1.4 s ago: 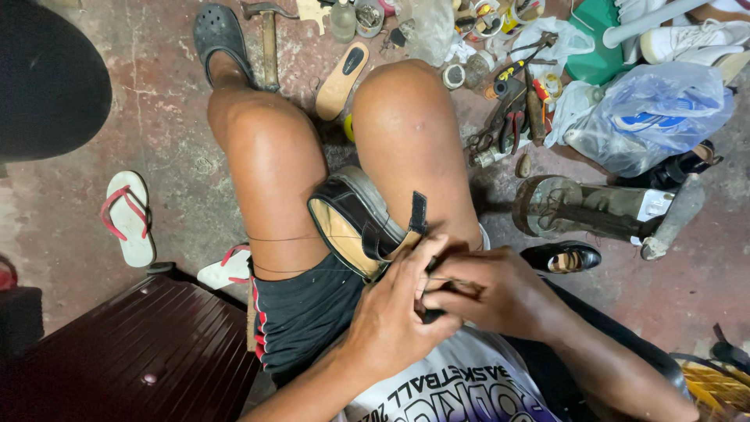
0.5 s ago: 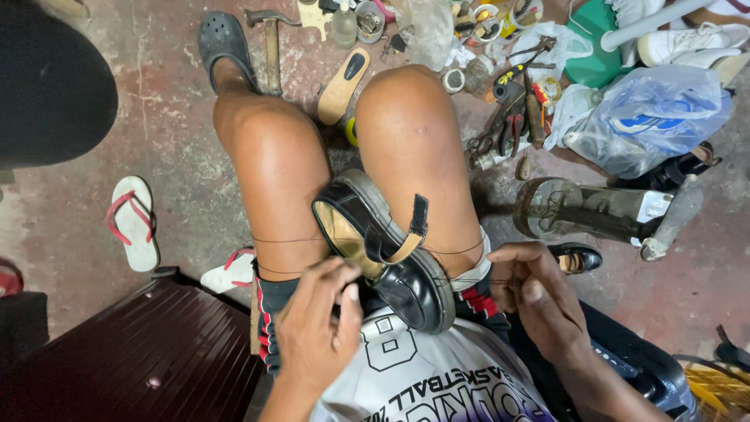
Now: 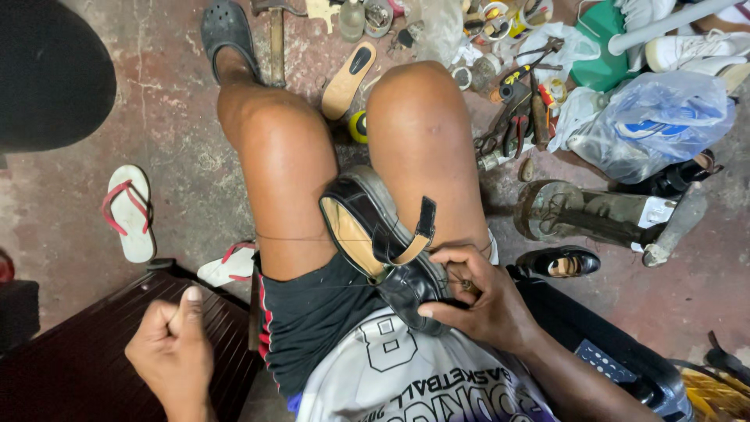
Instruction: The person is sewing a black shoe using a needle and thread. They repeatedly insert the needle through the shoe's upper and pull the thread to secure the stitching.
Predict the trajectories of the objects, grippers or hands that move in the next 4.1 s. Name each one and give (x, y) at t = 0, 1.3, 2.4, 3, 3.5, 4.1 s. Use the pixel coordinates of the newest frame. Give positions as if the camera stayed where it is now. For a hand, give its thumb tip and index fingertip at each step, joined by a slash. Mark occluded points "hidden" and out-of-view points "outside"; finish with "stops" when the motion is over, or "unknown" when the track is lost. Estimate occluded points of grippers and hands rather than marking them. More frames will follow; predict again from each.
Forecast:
black leather strap shoe: (387, 249) (388, 246) (391, 240) (386, 246) (371, 243) (387, 242)
sewing awl needle: (463, 284) hidden (498, 241) (440, 292) (437, 291) (441, 281)
black sewing thread: (299, 285) (292, 243) (474, 244) (481, 245) stops
left hand: (192, 288)/(190, 327) (386, 277)/(368, 279) (408, 275)/(391, 285) (399, 291)/(377, 301) (389, 299)/(363, 300) (410, 289)/(385, 298)
right hand: (424, 310)/(435, 255) (475, 261)/(474, 282) (520, 241)/(502, 226) (486, 313)/(451, 279) (484, 307)/(452, 280) (471, 291)/(454, 275)

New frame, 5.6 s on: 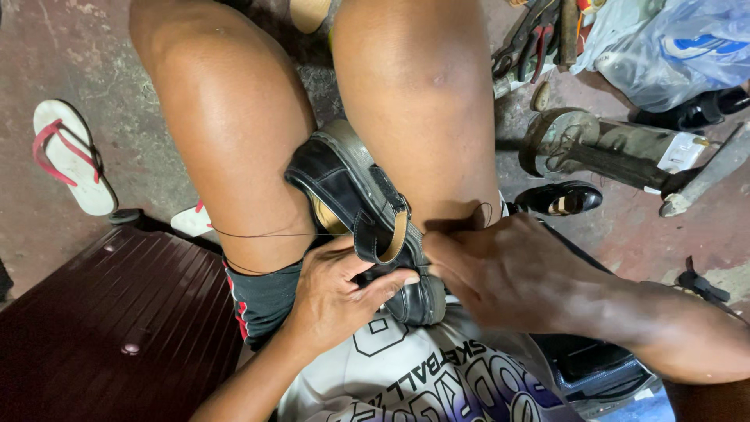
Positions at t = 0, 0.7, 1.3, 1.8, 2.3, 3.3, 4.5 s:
black leather strap shoe: (370, 220) (387, 228) (381, 231) (369, 223) (357, 215) (381, 234) (376, 221)
sewing awl needle: (424, 266) (451, 260) (438, 263) hidden hidden (489, 264) (458, 279)
black sewing thread: (267, 234) (274, 234) (261, 231) hidden hidden (483, 231) (278, 246)
left hand: (407, 283)/(401, 260) (310, 291)/(294, 265) (360, 255)/(355, 251) unknown
right hand: (447, 265)/(445, 252) (469, 264)/(471, 253) (453, 265)/(457, 258) (450, 290)/(441, 264) (444, 305)/(430, 271) (492, 266)/(527, 253) (453, 286)/(456, 279)

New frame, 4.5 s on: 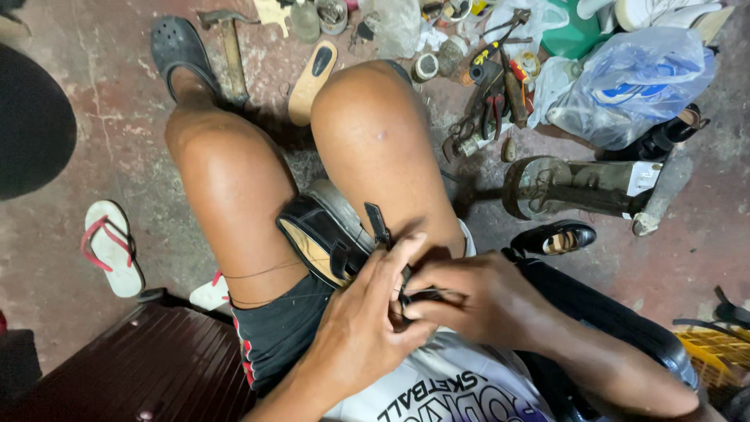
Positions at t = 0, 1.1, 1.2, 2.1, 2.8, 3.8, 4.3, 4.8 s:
black leather strap shoe: (346, 244) (362, 260) (364, 258) (362, 259) (351, 250) (359, 256) (347, 251) (351, 252)
sewing awl needle: (429, 294) (438, 286) (433, 283) (435, 285) hidden (452, 227) (407, 286) (405, 275)
black sewing thread: (267, 271) (279, 271) (309, 308) (265, 278) (260, 280) (430, 242) (261, 276) (261, 276)
left hand: (433, 321)/(417, 228) (321, 313)/(287, 343) (259, 316)/(234, 363) (354, 288)/(358, 281) (360, 288)/(345, 295) (376, 281)/(346, 295) (367, 299)/(353, 290) (372, 293)/(345, 295)
right hand: (425, 300)/(428, 294) (401, 322)/(407, 263) (396, 316)/(402, 260) (421, 317)/(427, 266) (385, 268)/(402, 283) (479, 238)/(452, 222) (455, 298)/(420, 275) (441, 293)/(407, 261)

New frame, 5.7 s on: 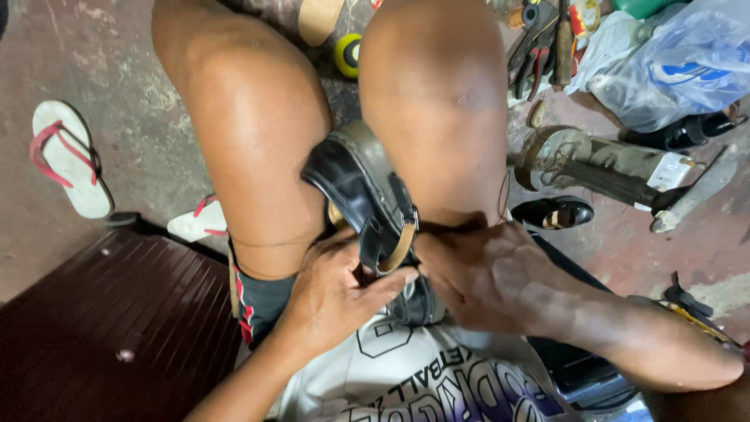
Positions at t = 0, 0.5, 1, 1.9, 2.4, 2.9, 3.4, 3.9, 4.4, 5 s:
black leather strap shoe: (375, 220) (394, 224) (387, 231) (385, 227) (380, 230) (384, 221) (381, 222) (381, 229) (385, 235) (383, 224)
sewing awl needle: (448, 262) (451, 258) (446, 267) (447, 264) (502, 265) (474, 286) (478, 290) hidden hidden hidden
black sewing thread: (272, 244) (275, 231) (283, 230) (269, 234) (470, 241) (288, 236) (284, 237) (469, 203) (271, 232) (264, 231)
left hand: (403, 279)/(388, 265) (317, 289)/(306, 257) (337, 263)/(352, 262) (380, 276)/(362, 279) (401, 296)/(388, 296) (437, 301)/(451, 280) (463, 318)/(476, 234) (468, 319)/(452, 218) (355, 284)/(341, 271) (325, 283)/(323, 260)
right hand: (437, 257)/(441, 248) (466, 264)/(472, 253) (454, 272)/(462, 261) (467, 273)/(476, 259) (500, 264)/(542, 254) (458, 307)/(464, 243) (467, 308)/(470, 289) (559, 245)/(555, 224) (456, 309)/(460, 251) (444, 307)/(457, 225)

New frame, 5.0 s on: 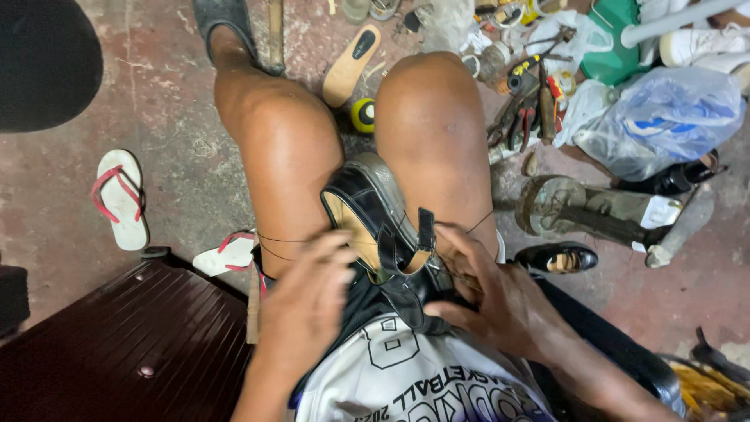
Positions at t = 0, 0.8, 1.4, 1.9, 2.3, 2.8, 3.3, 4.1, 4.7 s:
black leather strap shoe: (389, 240) (391, 240) (366, 205) (384, 235) (386, 241) (372, 246) (382, 237) (380, 226) (388, 231)
sewing awl needle: hidden hidden hidden hidden (449, 257) (434, 277) (434, 270) (435, 264) (436, 259)
black sewing thread: (287, 240) (297, 243) (278, 241) (292, 239) (297, 242) (297, 242) (297, 242) (297, 242) (295, 261)
left hand: (338, 278)/(337, 257) (373, 277)/(367, 261) (372, 271)/(360, 265) (425, 281)/(373, 220) (398, 256)/(389, 250) (383, 279)/(373, 271) (395, 267)/(387, 257) (408, 278)/(396, 266) (234, 273)/(229, 270)
right hand: (445, 315)/(455, 241) (470, 272)/(476, 273) (371, 224)/(396, 239) (483, 213)/(474, 229) (481, 271)/(464, 249) (483, 292)/(454, 266) (474, 295)/(445, 261) (446, 259)/(432, 237) (443, 264)/(455, 258)

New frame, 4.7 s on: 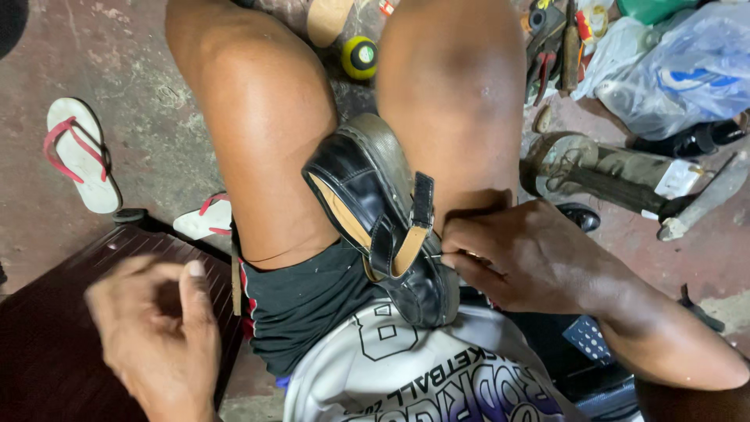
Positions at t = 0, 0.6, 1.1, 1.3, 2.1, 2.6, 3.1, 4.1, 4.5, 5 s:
black leather strap shoe: (386, 220) (385, 226) (381, 225) (380, 224) (380, 227) (380, 216) (369, 213) (390, 242) (381, 232) (383, 235)
sewing awl needle: (441, 254) (438, 256) (433, 262) (431, 262) (514, 241) (479, 283) (476, 285) (507, 269) (458, 266) hidden
black sewing thread: (275, 253) (267, 253) (271, 249) (269, 250) (469, 241) (293, 241) (353, 235) (463, 224) (278, 231) (277, 237)
left hand: (203, 271)/(197, 267) (316, 278)/(327, 284) (385, 270)/(380, 268) (380, 275)/(380, 267) (366, 277)/(358, 270) (446, 289)/(456, 272) (447, 306)/(456, 240) (349, 287)/(361, 273) (342, 273)/(304, 295) (355, 270)/(353, 244)
right hand: (449, 260)/(462, 254) (451, 263)/(459, 254) (448, 273)/(456, 261) (452, 273)/(452, 262) (501, 250)/(551, 242) (471, 304)/(479, 259) (476, 308)/(479, 296) (500, 280)/(483, 234) (409, 291)/(428, 230) (462, 312)/(462, 217)

